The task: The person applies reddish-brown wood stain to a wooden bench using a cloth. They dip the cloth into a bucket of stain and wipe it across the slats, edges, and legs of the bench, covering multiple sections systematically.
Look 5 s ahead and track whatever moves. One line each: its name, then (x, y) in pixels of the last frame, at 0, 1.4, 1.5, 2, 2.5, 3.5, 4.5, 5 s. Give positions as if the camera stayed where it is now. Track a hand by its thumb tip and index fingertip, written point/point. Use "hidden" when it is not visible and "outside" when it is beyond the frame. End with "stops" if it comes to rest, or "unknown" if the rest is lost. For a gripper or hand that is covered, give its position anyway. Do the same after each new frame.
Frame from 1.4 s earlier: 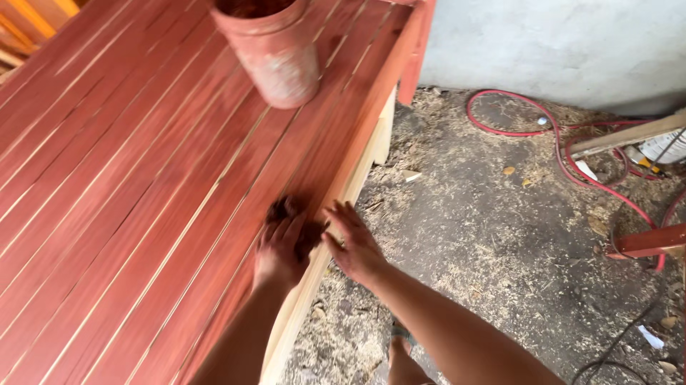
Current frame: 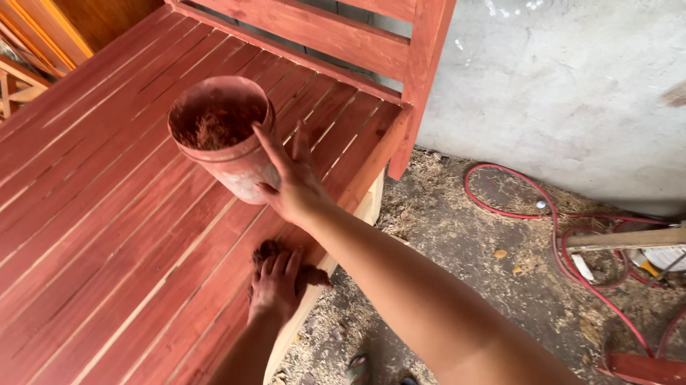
pink stain bucket: (230, 139) (630, 200) (656, 209) outside outside outside outside hidden
reddish-brown stained cloth: (283, 267) (506, 238) (523, 248) (599, 300) outside outside outside (380, 206)
left hand: (305, 281)/(297, 248) (534, 201)/(525, 213) (555, 211)/(545, 218) (646, 284)/(628, 285) outside outside outside (389, 200)/(392, 169)
right hand: (255, 192)/(252, 125) (566, 242)/(610, 237) (597, 255)/(643, 251) outside outside outside outside (454, 208)/(440, 206)

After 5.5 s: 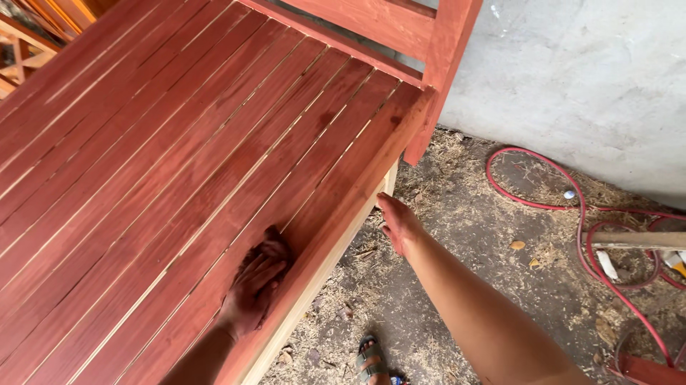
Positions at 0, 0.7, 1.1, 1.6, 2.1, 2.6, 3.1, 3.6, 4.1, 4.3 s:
reddish-brown stained cloth: (264, 267) (371, 143) (390, 111) (293, 242) (273, 265) (386, 121) (349, 166) (193, 330) (274, 228) (334, 152)
left hand: (276, 283)/(282, 262) (387, 149)/(393, 131) (411, 117)/(413, 104) (307, 258)/(311, 239) (289, 284)/(300, 263) (403, 132)/(411, 118) (351, 188)/(358, 158) (206, 356)/(209, 329) (291, 247)/(295, 222) (350, 166)/(353, 145)
right hand: (379, 197)/(382, 196) (391, 168)/(389, 175) (392, 177)/(389, 186) (364, 184)/(390, 174) (384, 158)/(406, 148) (374, 177)/(388, 163) (373, 170)/(393, 154) (343, 179)/(359, 162) (337, 180)/(357, 170) (339, 187)/(361, 173)

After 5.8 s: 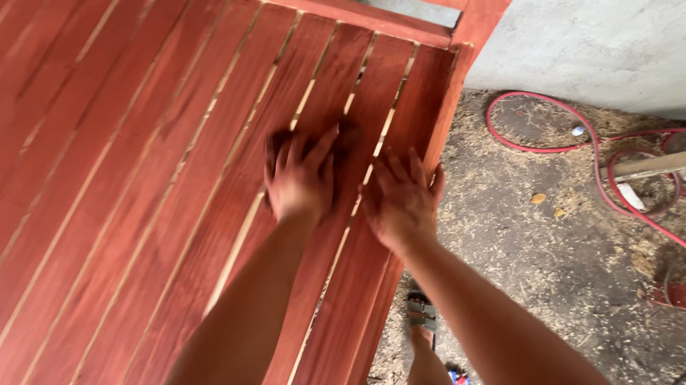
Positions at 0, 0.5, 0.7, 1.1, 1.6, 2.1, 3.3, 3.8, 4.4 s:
reddish-brown stained cloth: (305, 160) (326, 98) (276, 214) (236, 311) (321, 103) (239, 296) (259, 148) outside (178, 302)
left hand: (331, 159)/(330, 131) (346, 101)/(341, 84) (295, 220)/(291, 200) (260, 311)/(252, 288) (344, 107)/(341, 82) (259, 305)/(258, 280) (281, 147)/(268, 127) outside (212, 296)/(194, 268)
right hand: (361, 189)/(375, 158) (356, 188)/(371, 157) (353, 186)/(372, 154) (351, 193)/(374, 151) (351, 199)/(375, 156) (339, 188)/(340, 150) (294, 221)/(315, 176) (275, 213)/(285, 169) (240, 244)/(246, 201)

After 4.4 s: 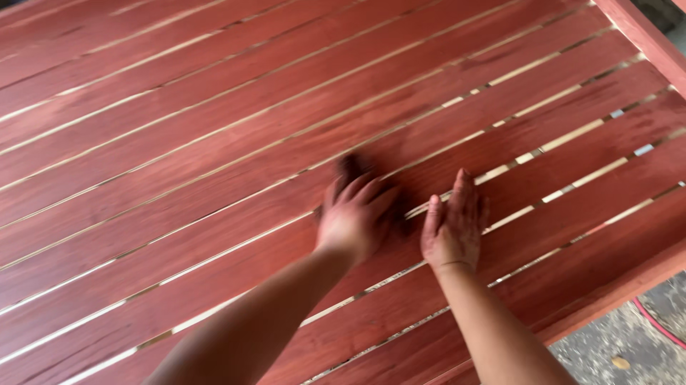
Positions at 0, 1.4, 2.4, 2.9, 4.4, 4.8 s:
reddish-brown stained cloth: (362, 198) (379, 139) (164, 229) (371, 106) (190, 193) (30, 268)
left hand: (390, 215)/(394, 184) (416, 161)/(405, 134) (213, 220)/(160, 205) (405, 128)/(397, 103) (219, 201)/(207, 181) (62, 236)/(25, 245)

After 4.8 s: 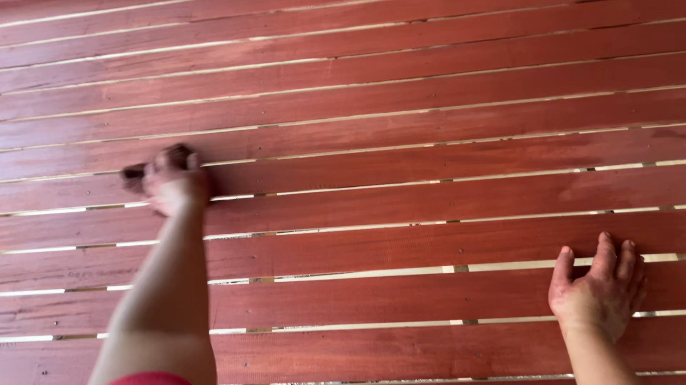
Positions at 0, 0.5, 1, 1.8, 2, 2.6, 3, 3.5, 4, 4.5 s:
reddish-brown stained cloth: (166, 176) (504, 122) (285, 141) (567, 127) (529, 135) (354, 209) (503, 218) outside outside (544, 311)
left hand: (197, 160)/(169, 157) (540, 142)/(534, 124) (307, 148)/(298, 126) (591, 150)/(593, 122) (556, 161)/(553, 138) (360, 215)/(366, 192) (501, 257)/(536, 234) outside outside (528, 356)/(564, 335)
right hand: (566, 251)/(609, 233) (562, 254)/(608, 237) (558, 254)/(602, 237) (546, 258)/(595, 241) (547, 256)/(595, 240) (548, 247)/(594, 232) (605, 261)/(634, 246) outside outside outside

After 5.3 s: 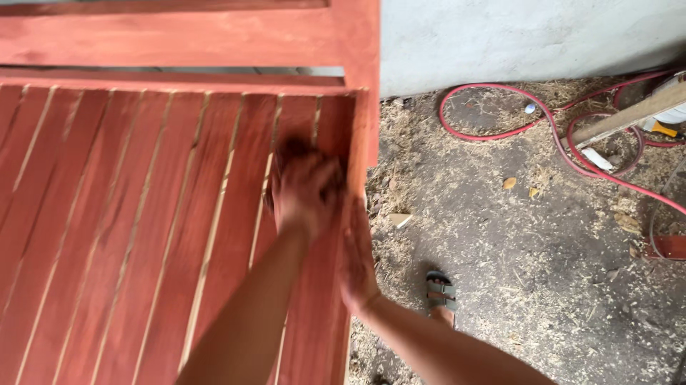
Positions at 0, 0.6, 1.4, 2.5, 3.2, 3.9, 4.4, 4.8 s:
reddish-brown stained cloth: (303, 176) (302, 169) (252, 347) (258, 294) (221, 262) (239, 171) outside (196, 238)
left hand: (332, 191)/(333, 158) (328, 178)/(321, 157) (274, 347)/(265, 328) (279, 307)/(269, 289) (269, 264)/(252, 238) (276, 172)/(258, 153) outside (235, 230)/(210, 216)
right hand: (348, 230)/(355, 197) (368, 225)/(358, 205) (309, 193)/(328, 162) (314, 196)/(329, 173) (314, 201)/(329, 179) (309, 216)/(318, 184) (298, 230)/(318, 185) (298, 235)/(321, 193)

